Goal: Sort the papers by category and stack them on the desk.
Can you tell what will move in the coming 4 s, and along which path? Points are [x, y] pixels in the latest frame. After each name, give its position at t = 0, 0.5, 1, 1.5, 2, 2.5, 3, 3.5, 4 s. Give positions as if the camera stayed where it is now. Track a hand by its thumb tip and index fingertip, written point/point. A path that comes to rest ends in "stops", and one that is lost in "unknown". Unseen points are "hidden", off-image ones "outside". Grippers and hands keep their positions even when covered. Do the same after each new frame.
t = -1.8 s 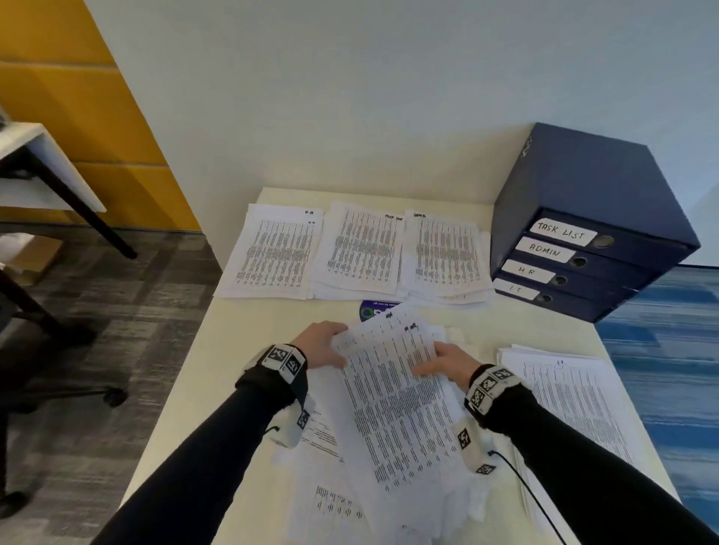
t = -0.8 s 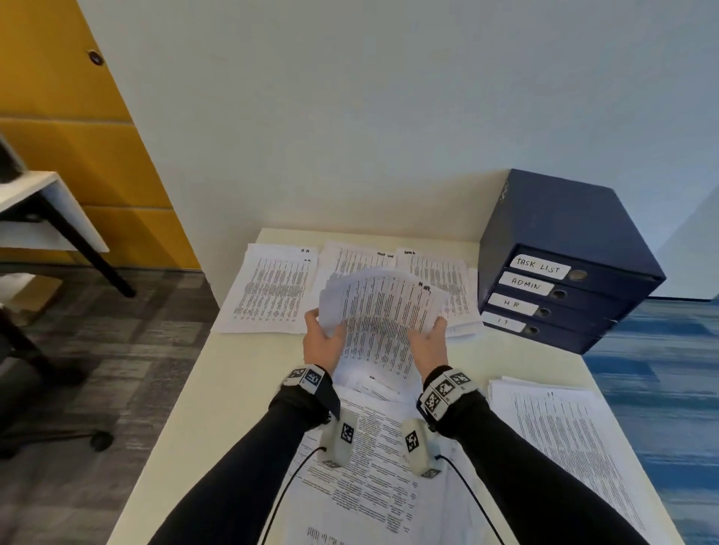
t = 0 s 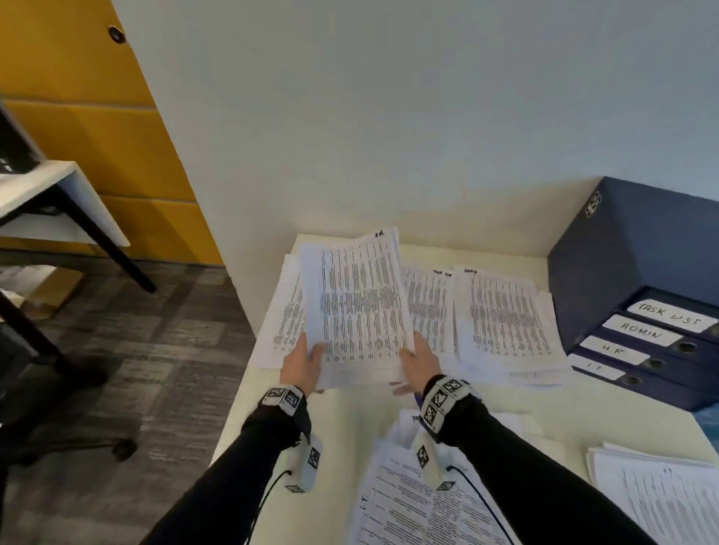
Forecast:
bunch of printed sheets marked HR: [355, 306] [313, 309] stops
left hand: [320, 344]/[314, 335] [264, 336]/[251, 325] [392, 445]/[384, 422] [427, 459]/[416, 465] [455, 443]/[445, 450] [405, 461]/[392, 457] [390, 463]/[387, 468] [393, 478]/[392, 469] [391, 485]/[396, 473]
right hand: [397, 353]/[410, 331] [335, 340]/[346, 349] [454, 478]/[456, 476] [460, 498]/[465, 470] [462, 500]/[491, 511] [517, 483]/[518, 483] [561, 519]/[557, 519] [513, 523]/[528, 506] [512, 531]/[529, 518]

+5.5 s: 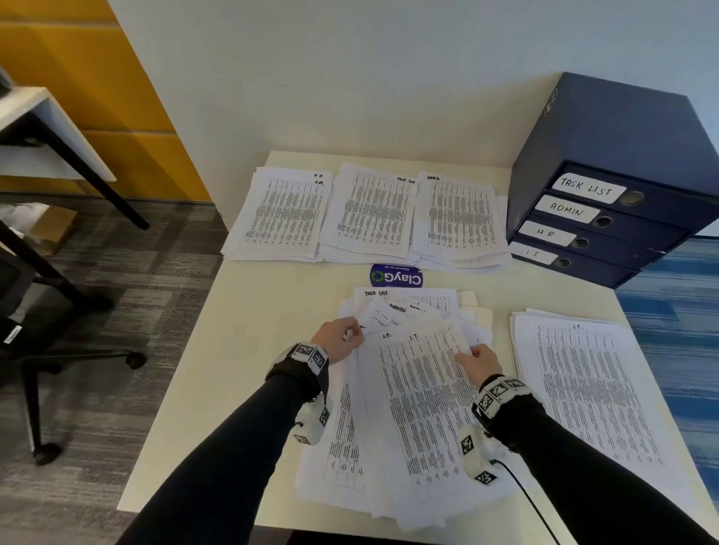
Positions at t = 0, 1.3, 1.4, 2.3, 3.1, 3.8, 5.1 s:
bunch of printed sheets marked IT: [427, 405] [401, 271] [399, 268] [533, 328] [597, 403] stops
bunch of printed sheets marked ADMIN: hidden hidden hidden [384, 386] [388, 410] [405, 399] [409, 403]
left hand: [365, 339]/[359, 336] [370, 275]/[352, 254] [369, 290]/[350, 271] [500, 341]/[489, 346] [363, 341]/[362, 321] [357, 341]/[358, 318] [345, 370]/[377, 346]
right hand: [456, 357]/[464, 354] [439, 277]/[456, 265] [440, 286]/[457, 276] [594, 376]/[601, 366] [433, 370]/[439, 361] [452, 351]/[467, 340] [433, 367]/[451, 328]

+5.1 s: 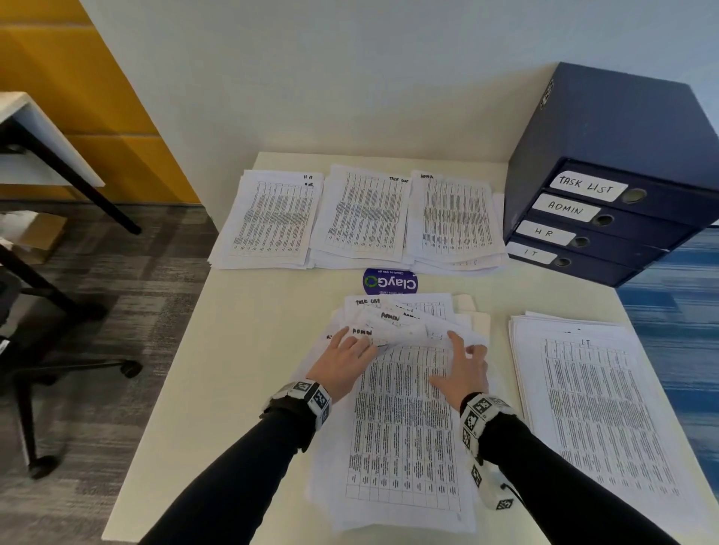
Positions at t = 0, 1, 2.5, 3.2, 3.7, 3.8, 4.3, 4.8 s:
bunch of printed sheets marked ADMIN: [404, 418] [395, 426] [391, 433] [371, 428] [372, 426] [373, 426] [388, 416] [387, 409]
few printed sheets marked Admin: hidden hidden hidden [410, 333] [415, 331] [415, 329] [455, 321] [477, 221]
left hand: [338, 382]/[371, 356] [357, 360]/[361, 335] [344, 351]/[350, 316] [326, 353]/[335, 340] [328, 352]/[338, 341] [328, 353]/[338, 340] [337, 353]/[337, 302] [335, 340]/[348, 343]
right hand: [429, 376]/[448, 335] [430, 367]/[427, 351] [444, 366]/[453, 343] [438, 349]/[442, 327] [437, 350]/[442, 328] [439, 347]/[443, 330] [491, 302]/[490, 296] [582, 219]/[585, 209]

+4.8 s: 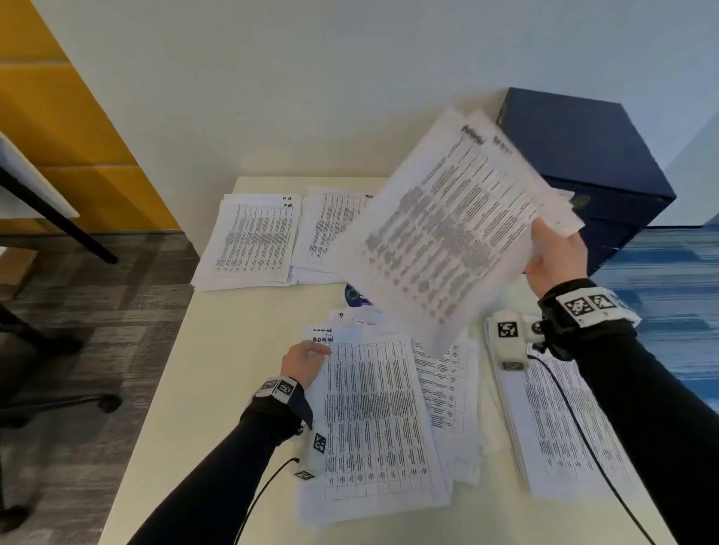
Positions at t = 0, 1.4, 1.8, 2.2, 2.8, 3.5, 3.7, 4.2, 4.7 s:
bunch of printed sheets marked ADMIN: [374, 414] [361, 431] [359, 432] [377, 427] [376, 423] [379, 431] [376, 432] [377, 444] [377, 434]
few printed sheets marked Admin: [445, 230] [403, 444] [403, 454] [399, 430] [394, 427] [380, 431] [377, 432] [379, 446] [377, 436]
left hand: [320, 352]/[333, 354] [351, 363]/[343, 360] [342, 358]/[346, 342] [323, 360]/[333, 341] [326, 352]/[335, 331] [337, 358]/[336, 360] [333, 359]/[333, 362] [321, 338]/[328, 364] [348, 366]/[327, 352]
right hand: [534, 223]/[537, 215] [387, 377]/[388, 345] [368, 387]/[375, 372] [372, 353]/[373, 356] [364, 360]/[380, 360] [409, 361]/[405, 348] [408, 364]/[401, 350] [416, 373]/[409, 379] [437, 373]/[447, 353]

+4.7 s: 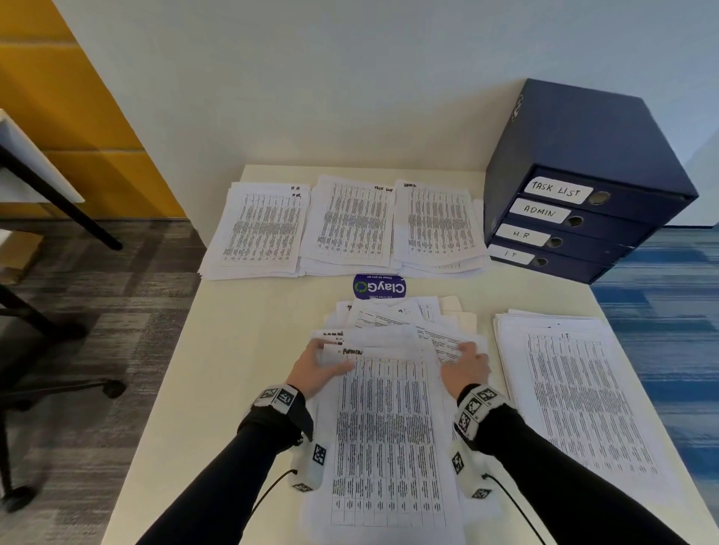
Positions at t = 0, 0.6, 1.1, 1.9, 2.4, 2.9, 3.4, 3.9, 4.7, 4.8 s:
bunch of printed sheets marked ADMIN: [384, 427] [386, 388] [393, 284] [417, 244] [440, 223] stops
few printed sheets marked Admin: [384, 429] [386, 391] [393, 284] [417, 244] [440, 223] stops
left hand: [358, 360]/[335, 345] [351, 328]/[343, 297] [356, 270]/[334, 244] [378, 273]/[368, 260] [375, 260]/[376, 261] [325, 353]/[328, 349] [355, 372]/[345, 372] [350, 361]/[343, 358] [356, 363]/[351, 332] [355, 366]/[351, 334]
right hand: [446, 369]/[456, 349] [422, 339]/[439, 336] [408, 279]/[432, 258] [447, 293]/[452, 279] [470, 273]/[492, 266] [414, 372]/[415, 350] [420, 337]/[434, 312] [429, 348]/[433, 320] [397, 384]/[423, 340] [397, 383]/[424, 340]

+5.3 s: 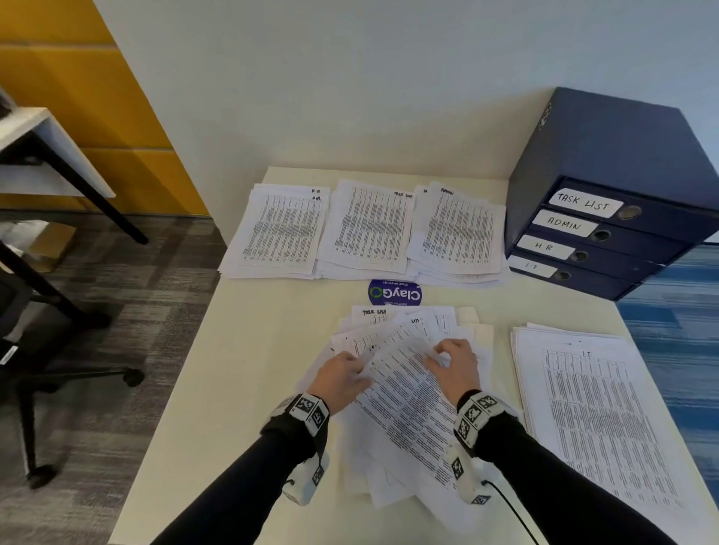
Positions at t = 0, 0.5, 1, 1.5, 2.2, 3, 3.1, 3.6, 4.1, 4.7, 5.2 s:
bunch of printed sheets marked IT: [413, 410] [435, 421] [422, 406] [483, 385] [604, 414] stops
bunch of printed sheets marked TASK LIST: hidden [361, 349] [361, 349] [361, 349] [515, 407] [437, 383] [436, 383] [432, 406] [418, 418] [429, 397] [439, 407]
left hand: [368, 373]/[362, 381] [364, 360]/[368, 357] [375, 373]/[355, 363] [446, 365]/[417, 332] [422, 346]/[420, 329] [378, 363]/[368, 325] [378, 365]/[370, 329] [375, 369]/[381, 364] [373, 382]/[375, 369] [381, 359]/[374, 352] [363, 325]/[354, 315]
right hand: [425, 358]/[431, 355] [445, 359]/[455, 363] [470, 415]/[470, 396] [540, 399]/[553, 378] [546, 380]/[533, 368] [449, 380]/[457, 383] [453, 383]/[463, 391] [445, 398]/[452, 397] [436, 391]/[448, 381] [450, 385]/[454, 380] [466, 394]/[466, 383]

